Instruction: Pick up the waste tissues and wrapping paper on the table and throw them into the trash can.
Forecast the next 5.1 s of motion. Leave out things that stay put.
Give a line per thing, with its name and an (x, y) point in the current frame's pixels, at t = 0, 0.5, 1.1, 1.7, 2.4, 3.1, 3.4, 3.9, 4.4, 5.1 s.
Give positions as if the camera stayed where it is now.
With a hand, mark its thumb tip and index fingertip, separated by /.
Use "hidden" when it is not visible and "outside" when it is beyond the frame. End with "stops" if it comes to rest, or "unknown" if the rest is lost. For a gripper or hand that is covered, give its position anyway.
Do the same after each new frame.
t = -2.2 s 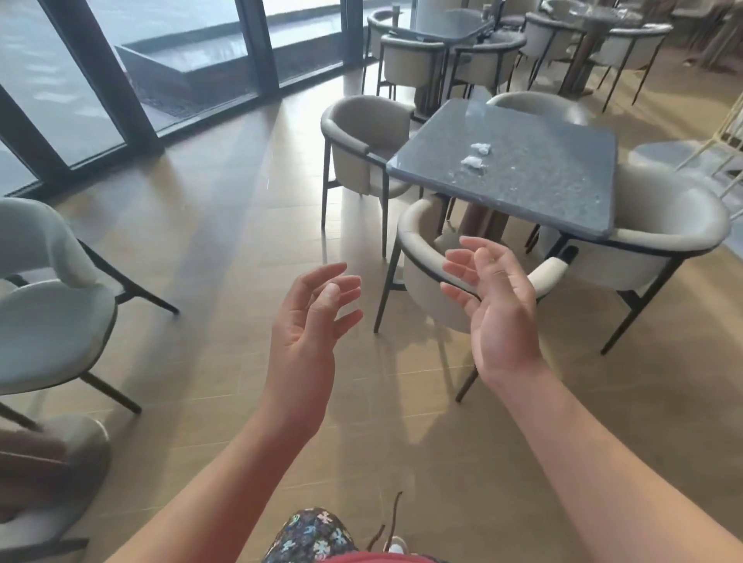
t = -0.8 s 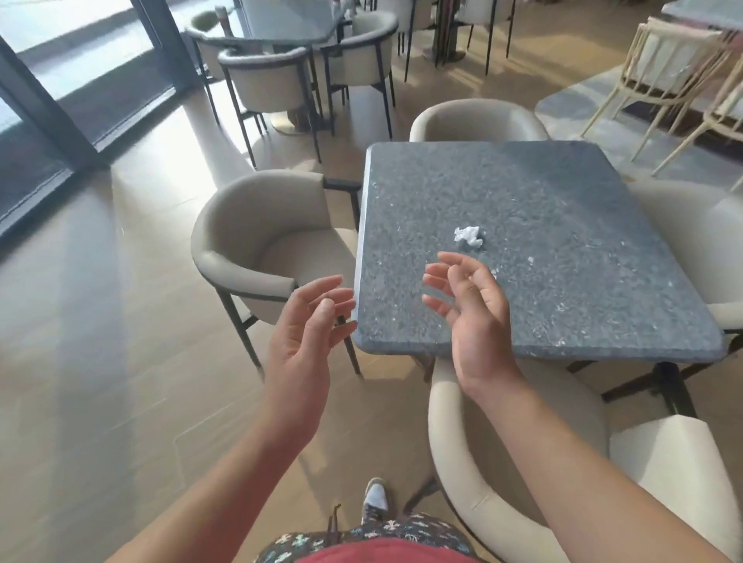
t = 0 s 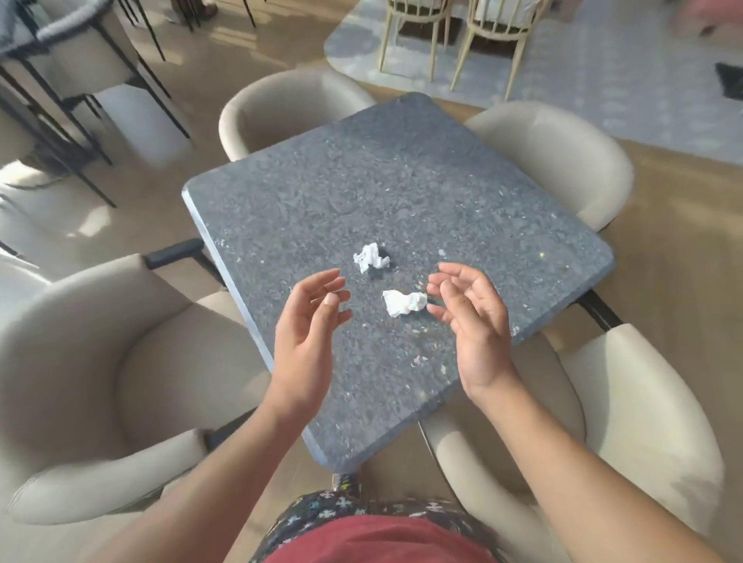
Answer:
crumpled white paper wad: (404, 303) (394, 301) (418, 289) (466, 288) (488, 320) (537, 338) (616, 405) outside hidden hidden
crumpled white tissue: (371, 258) (371, 258) (371, 258) (371, 258) (380, 256) (405, 228) (495, 279) outside hidden hidden
left hand: (330, 293)/(339, 275) (341, 279)/(347, 267) (334, 276)/(340, 266) (362, 253)/(360, 241) (373, 261)/(375, 249) (401, 231)/(413, 205) (493, 271)/(515, 265) outside unknown
right hand: (440, 283)/(437, 271) (385, 300)/(395, 282) (415, 286)/(413, 281) (455, 246)/(460, 250) (484, 267)/(483, 274) (538, 295)/(551, 293) (638, 364)/(653, 372) outside unknown

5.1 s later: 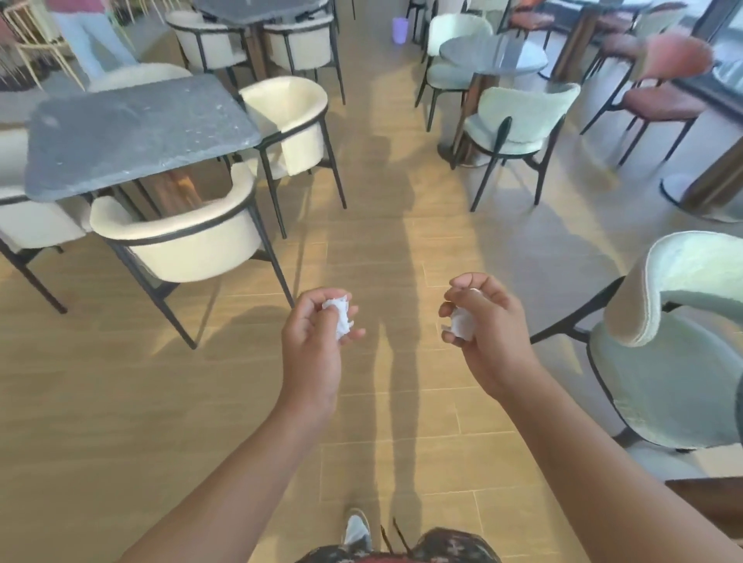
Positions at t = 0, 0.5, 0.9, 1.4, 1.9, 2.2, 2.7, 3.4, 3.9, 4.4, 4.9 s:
crumpled white paper wad: (463, 322) (475, 159) (483, 89) (453, 38) (442, 14) outside outside outside outside outside outside
crumpled white tissue: (339, 316) (404, 145) (424, 81) (410, 32) (410, 4) outside outside outside outside outside outside
left hand: (331, 313)/(349, 301) (395, 151)/(412, 135) (416, 88)/(428, 74) (404, 37)/(414, 27) (407, 9)/(413, 0) outside outside outside outside outside outside
right hand: (446, 297)/(454, 287) (465, 150)/(472, 140) (475, 82)/(480, 73) (447, 33)/(450, 25) (438, 10)/(440, 4) outside outside outside outside outside outside

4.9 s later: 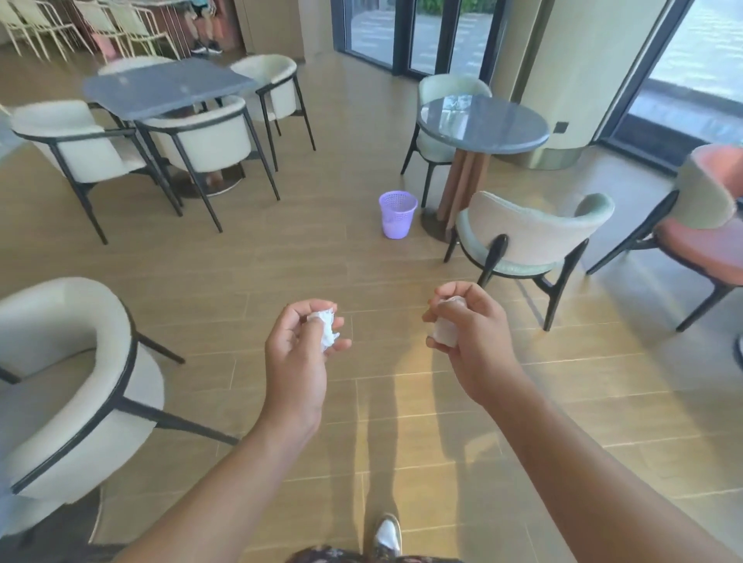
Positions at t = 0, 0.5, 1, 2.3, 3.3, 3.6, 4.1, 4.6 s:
crumpled white paper wad: (446, 327) (411, 188) (395, 119) (412, 82) (408, 159) (410, 166) (413, 162) (401, 190)
crumpled white tissue: (326, 327) (340, 192) (345, 128) (381, 91) (388, 181) (391, 201) stops
left hand: (314, 326)/(333, 316) (334, 183)/(345, 170) (340, 117)/(348, 107) (380, 81)/(385, 73) (389, 173)/(391, 169) (392, 188)/(389, 190) (387, 173)/(390, 170) (381, 172)/(384, 169)
right hand: (433, 311)/(440, 296) (403, 179)/(407, 168) (390, 114)/(394, 106) (410, 78)/(412, 78) (406, 156)/(407, 156) (408, 164)/(409, 164) (412, 160)/(413, 161) (401, 184)/(404, 186)

